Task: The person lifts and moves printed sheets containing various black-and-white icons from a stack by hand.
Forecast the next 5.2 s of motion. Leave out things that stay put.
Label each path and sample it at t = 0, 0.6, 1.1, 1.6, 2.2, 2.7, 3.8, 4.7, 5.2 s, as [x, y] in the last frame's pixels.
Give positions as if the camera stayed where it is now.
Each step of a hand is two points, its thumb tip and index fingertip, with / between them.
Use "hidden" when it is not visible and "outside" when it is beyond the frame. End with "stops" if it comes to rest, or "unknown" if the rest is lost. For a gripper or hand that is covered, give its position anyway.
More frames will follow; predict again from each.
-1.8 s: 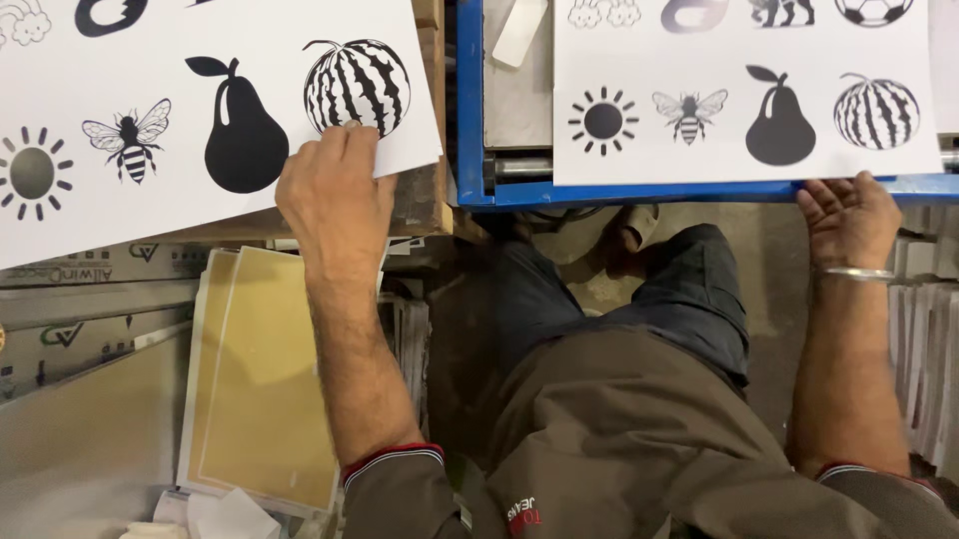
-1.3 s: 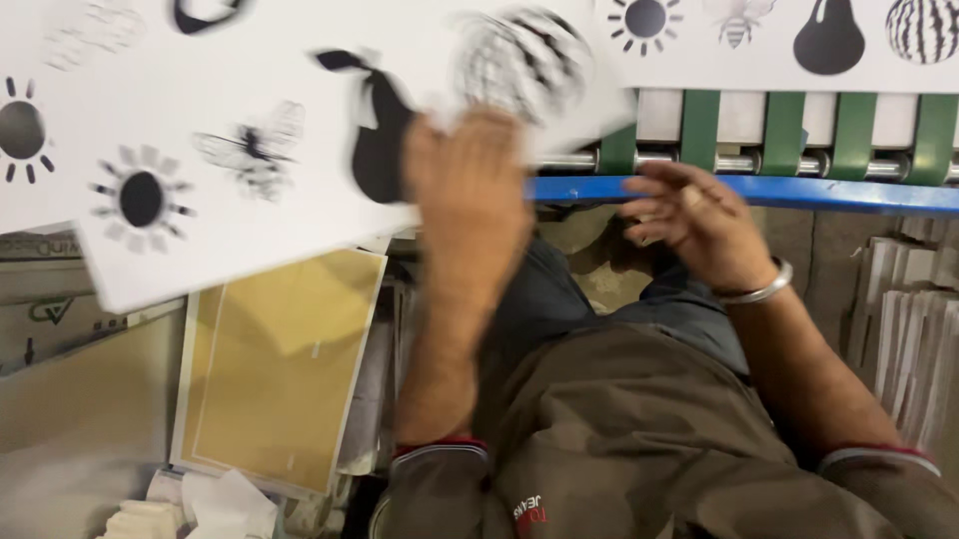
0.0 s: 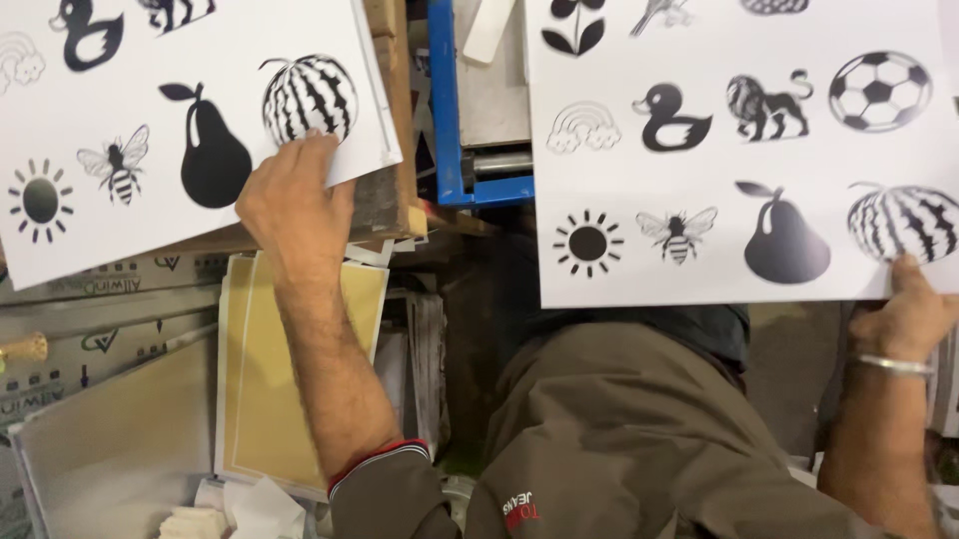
white sheet with black icons: [734, 105] [750, 64] [724, 38] hidden hidden hidden hidden hidden hidden
white sheet with black icons: [172, 97] [153, 47] [124, 55] [427, 77] [748, 51] [732, 119] [733, 27] hidden hidden
white sheet with black icons: hidden hidden [322, 85] [322, 85] [65, 40] [99, 42] [37, 89] [720, 62] [777, 118]
white sheet with black icons: hidden hidden hidden hidden hidden hidden [247, 73] [69, 138] [90, 112]
left hand: [346, 173]/[330, 142] [330, 157]/[311, 121] [261, 143]/[257, 101] [447, 219]/[394, 142] [235, 81]/[219, 133] [301, 152]/[262, 120] [147, 109]/[127, 87] [254, 83]/[238, 109] [303, 204]/[272, 177]
right hand: [900, 251]/[915, 224] [910, 117]/[909, 104] [733, 169]/[706, 161] [687, 136]/[693, 98] [944, 161]/outside [922, 293]/[956, 256] [782, 180]/[754, 170] [945, 127]/[935, 82] outside

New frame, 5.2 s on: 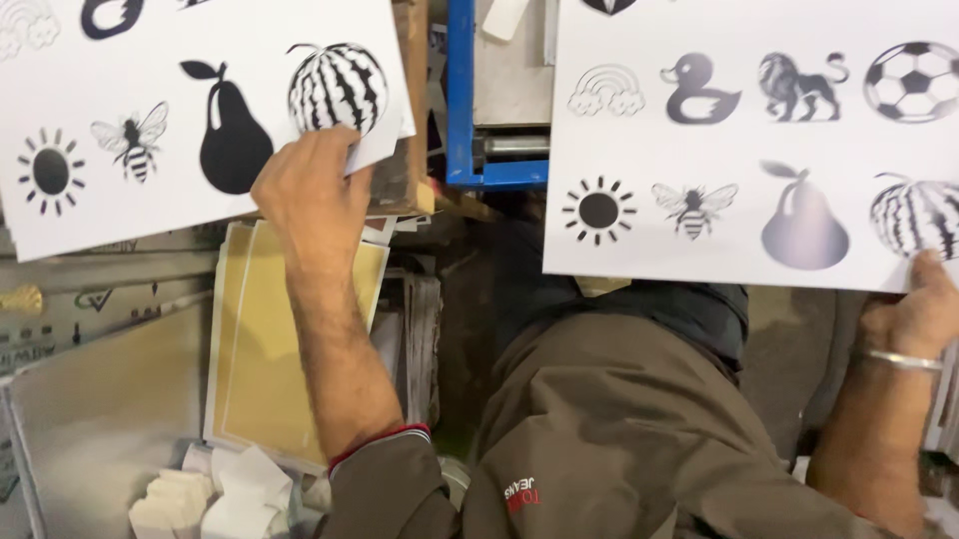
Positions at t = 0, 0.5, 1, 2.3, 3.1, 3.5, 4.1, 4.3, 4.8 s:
white sheet with black icons: [757, 97] [766, 68] outside hidden hidden hidden hidden hidden hidden
white sheet with black icons: [187, 82] [188, 36] outside outside outside outside outside stops
left hand: [368, 166]/[349, 141] [362, 156]/[350, 117] [290, 123]/[292, 80] [327, 79]/[319, 45] [310, 56]/[299, 18] [318, 63]/[303, 3] [536, 59]/outside [660, 98]/[661, 15] [619, 223]/[723, 242]
right hand: [926, 248]/[918, 221] [944, 167]/[930, 151] [788, 123]/[765, 119] [953, 77]/[946, 47] [888, 84]/[919, 49] [797, 49]/[779, 44] [596, 37]/[572, 7] outside [869, 23]/outside

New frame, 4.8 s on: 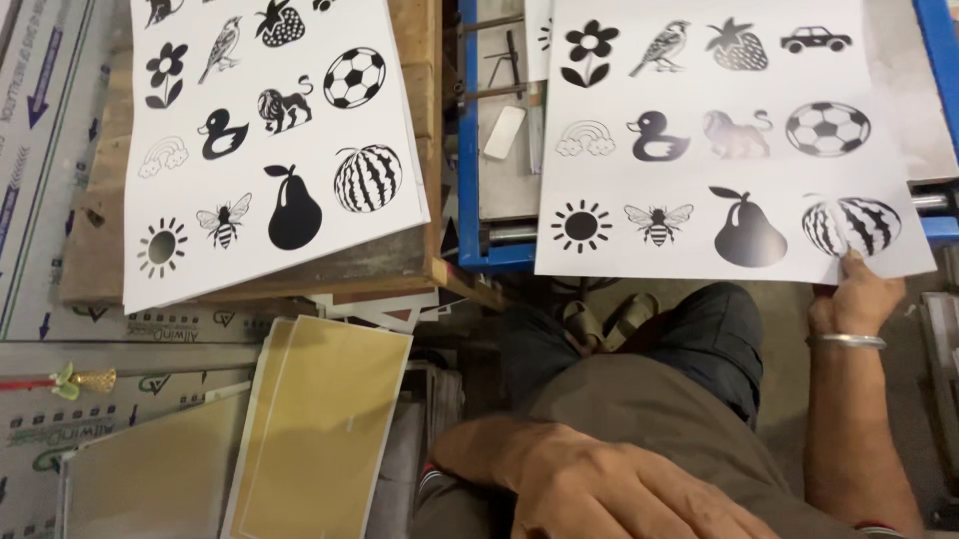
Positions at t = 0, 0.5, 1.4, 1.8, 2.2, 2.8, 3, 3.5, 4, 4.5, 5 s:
white sheet with black icons: [712, 127] [712, 132] [647, 115] [655, 52] [655, 52] hidden hidden hidden hidden hidden hidden
white sheet with black icons: [262, 112] [262, 112] [300, 133] [295, 114] [475, 124] [664, 125] [663, 128] [683, 183] [666, 126] [658, 102] hidden
white sheet with black icons: hidden hidden hidden [387, 140] [387, 140] [303, 142] [291, 120] [325, 141] [307, 133] [423, 151] [645, 141]
left hand: outside [491, 216]/[467, 204] [379, 212]/[372, 192] [347, 168]/[345, 167] [587, 241]/[574, 197] [386, 198]/[382, 190] [384, 197]/[378, 183] [399, 224]/[397, 211] [391, 223]/[390, 205] [569, 240]/[545, 197] [419, 204]/[404, 172]
right hand: [848, 245]/[868, 223] [844, 274]/[866, 250] [754, 172]/[743, 173] [672, 173]/[656, 169] [619, 178]/[614, 160] [779, 183]/[800, 163] [785, 220]/[808, 196] [807, 284]/[825, 263] [727, 221]/[716, 215] [587, 220]/[567, 205] [780, 186]/[796, 155]

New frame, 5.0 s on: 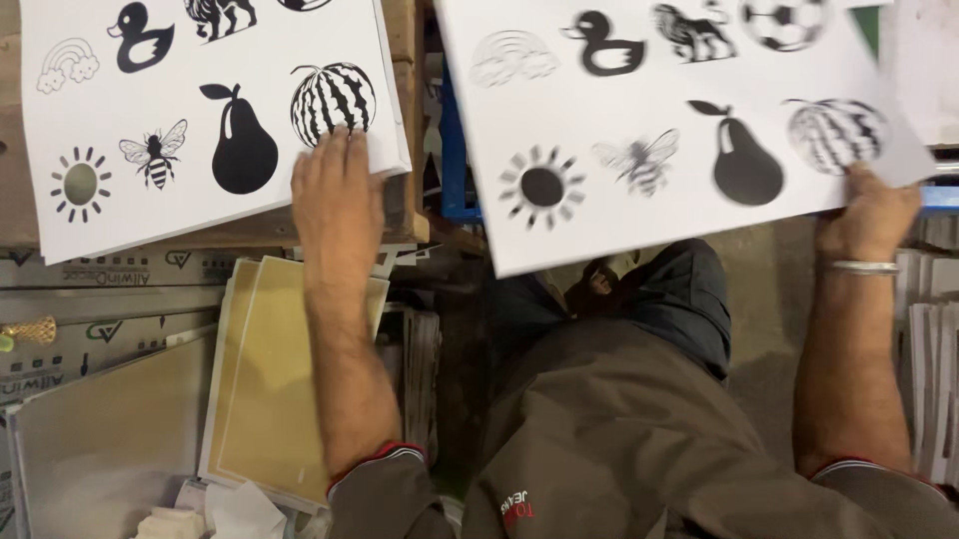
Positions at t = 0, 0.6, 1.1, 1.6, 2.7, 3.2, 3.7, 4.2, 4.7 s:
white sheet with black icons: [682, 90] [776, 107] [778, 119] [739, 45] hidden hidden hidden hidden hidden
white sheet with black icons: [202, 82] [198, 23] [200, 21] [192, 23] [713, 85] [750, 110] [742, 131] [723, 55] [752, 27]
white sheet with black icons: hidden hidden hidden hidden [225, 79] [249, 81] [248, 49] [246, 38] [404, 85]
left hand: [384, 177]/[361, 132] [381, 175]/[367, 139] [371, 182]/[349, 142] [348, 184]/[333, 138] [390, 167]/[369, 125] [383, 181]/[377, 156] [381, 189]/[372, 154] [370, 165]/[357, 139] [548, 179]/[544, 150]
right hand: [854, 161]/[882, 119] [956, 272]/outside [956, 264]/outside [827, 185]/[804, 182] [873, 161]/[904, 127] [892, 254]/[920, 225] [887, 270]/[907, 246] [817, 172]/[797, 171] [666, 191]/[637, 168]

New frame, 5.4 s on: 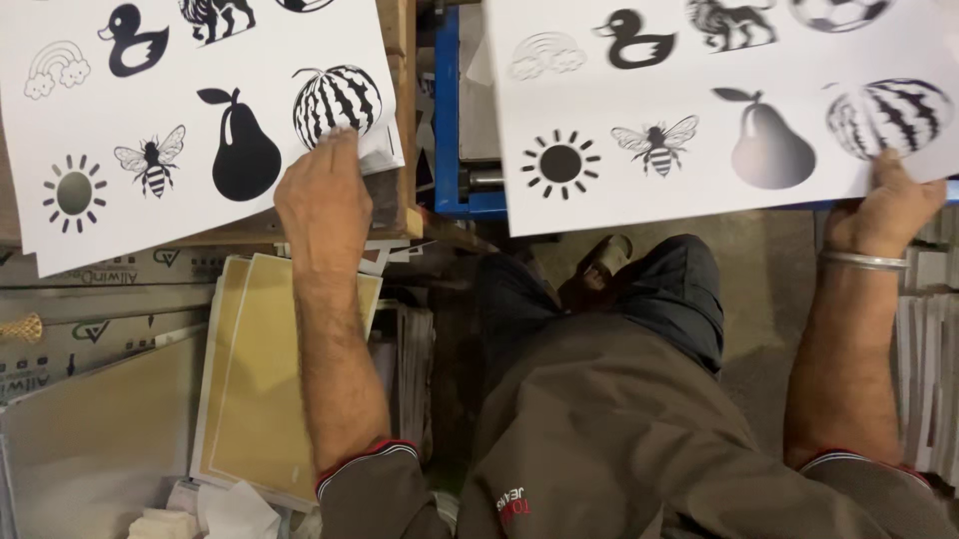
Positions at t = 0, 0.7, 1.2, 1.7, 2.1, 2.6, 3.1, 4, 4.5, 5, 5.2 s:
white sheet with black icons: [712, 75] [722, 90] [714, 53] [747, 87] [747, 87] hidden hidden hidden hidden hidden hidden
white sheet with black icons: [195, 82] [189, 16] [181, 18] [159, 65] [374, 201] [696, 214] [873, 238] [889, 199] [686, 176] [686, 176] hidden
white sheet with black icons: hidden hidden hidden hidden [53, 187] [53, 187] [150, 219] [148, 164] [116, 247] [302, 245] [381, 243]
left hand: [349, 158]/[350, 130] [351, 142]/[344, 103] [353, 145]/[340, 115] [274, 163]/[269, 149] [570, 262]/[571, 202] [365, 237]/[322, 190] [380, 262]/[350, 234] [360, 292]/[347, 252] [313, 261]/[301, 228] unknown
right hand: [888, 150]/[908, 123] [859, 251]/[889, 224] [832, 165]/[847, 151] [719, 205]/[700, 198] [611, 238]/[583, 208] [919, 214]/[918, 165] outside [923, 258]/[898, 243] [820, 265]/[793, 259] [716, 260]/[686, 235] [667, 265]/[635, 220]

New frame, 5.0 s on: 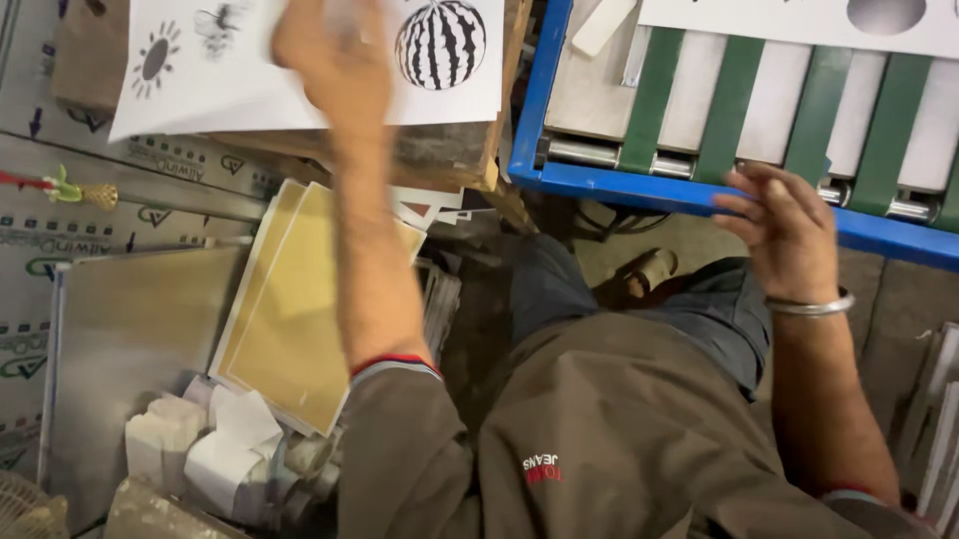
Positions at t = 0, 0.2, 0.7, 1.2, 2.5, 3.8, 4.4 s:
white sheet with black icons: [457, 73] [521, 83] [835, 107] [842, 147] outside hidden hidden
white sheet with black icons: [420, 52] [420, 52] [328, 1] outside [586, 75] [838, 155] [832, 78]
right hand: [776, 187]/[752, 166] [742, 161]/[720, 126] outside outside [785, 149]/[798, 112] outside [926, 217]/[905, 208]

